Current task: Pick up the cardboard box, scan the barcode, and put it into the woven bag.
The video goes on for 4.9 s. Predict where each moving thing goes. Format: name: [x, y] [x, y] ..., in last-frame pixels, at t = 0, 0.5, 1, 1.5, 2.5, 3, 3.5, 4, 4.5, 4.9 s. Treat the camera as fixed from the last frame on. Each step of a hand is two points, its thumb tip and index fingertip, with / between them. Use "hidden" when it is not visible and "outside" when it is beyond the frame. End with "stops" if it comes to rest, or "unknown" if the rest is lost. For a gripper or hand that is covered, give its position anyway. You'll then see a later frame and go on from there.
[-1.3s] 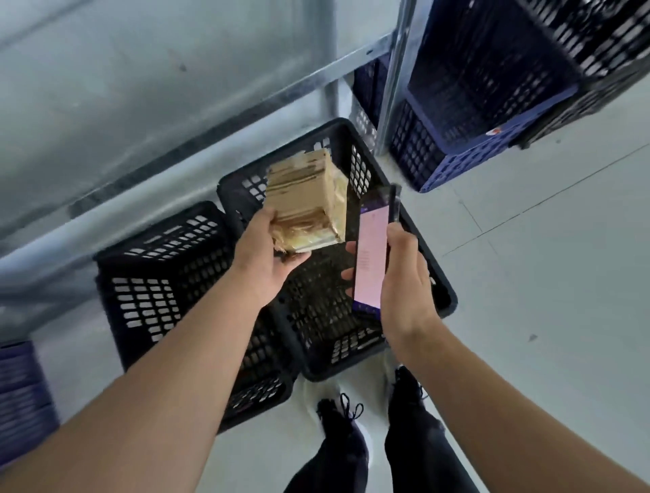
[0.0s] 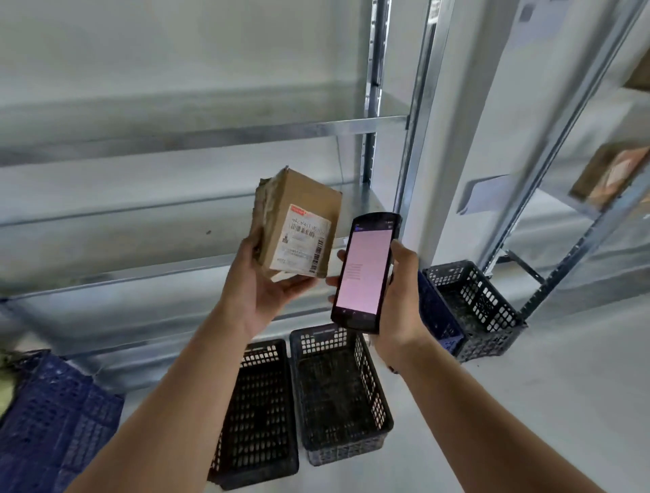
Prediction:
small cardboard box with white barcode label: [298, 224] [211, 151] [213, 92] outside outside [373, 4] [168, 157] outside outside outside
black mobile phone with pink screen: [366, 271] [272, 211] [323, 154] [489, 126] [553, 261] [561, 199] [290, 191] outside outside outside
left hand: [261, 231]/[291, 236] [172, 188]/[158, 117] [171, 97]/outside outside outside [315, 21]/outside [132, 163]/[107, 93] outside outside outside
right hand: [390, 242]/[344, 249] [302, 168]/[246, 175] [380, 63]/[287, 91] [610, 19]/[439, 46] [609, 120]/[410, 187] [642, 77]/[448, 126] [334, 126]/[246, 137] outside outside outside

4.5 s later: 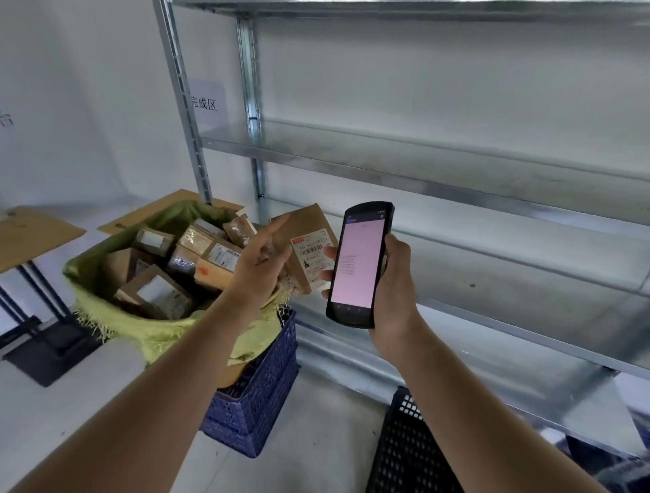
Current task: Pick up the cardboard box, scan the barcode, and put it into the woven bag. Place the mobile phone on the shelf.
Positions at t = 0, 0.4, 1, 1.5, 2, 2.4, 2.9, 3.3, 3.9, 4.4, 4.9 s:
small cardboard box with white barcode label: [305, 247] [262, 216] [203, 212] [194, 217] [196, 218] [196, 218] hidden hidden hidden hidden hidden
black mobile phone with pink screen: [360, 264] [301, 220] [235, 198] [223, 197] [262, 195] [342, 203] [478, 191] [512, 177] [527, 162] [530, 172] [530, 176]
left hand: [288, 246]/[287, 216] [247, 213]/[249, 195] [186, 201]/[191, 187] [186, 193]/[194, 189] [227, 169]/[239, 170] [320, 181]/[329, 185] [449, 183]/[460, 176] [484, 174]/[490, 165] [508, 156]/[508, 151] [511, 167]/[511, 162] [512, 172]/[513, 165]
right hand: [382, 237]/[341, 242] [316, 203]/[290, 208] [247, 183]/[229, 193] [234, 181]/[218, 194] [275, 180]/[266, 187] [362, 192]/[350, 193] [509, 174]/[481, 179] [535, 163]/[522, 162] [544, 160]/[544, 154] [551, 177]/[544, 169] [550, 179]/[544, 172]

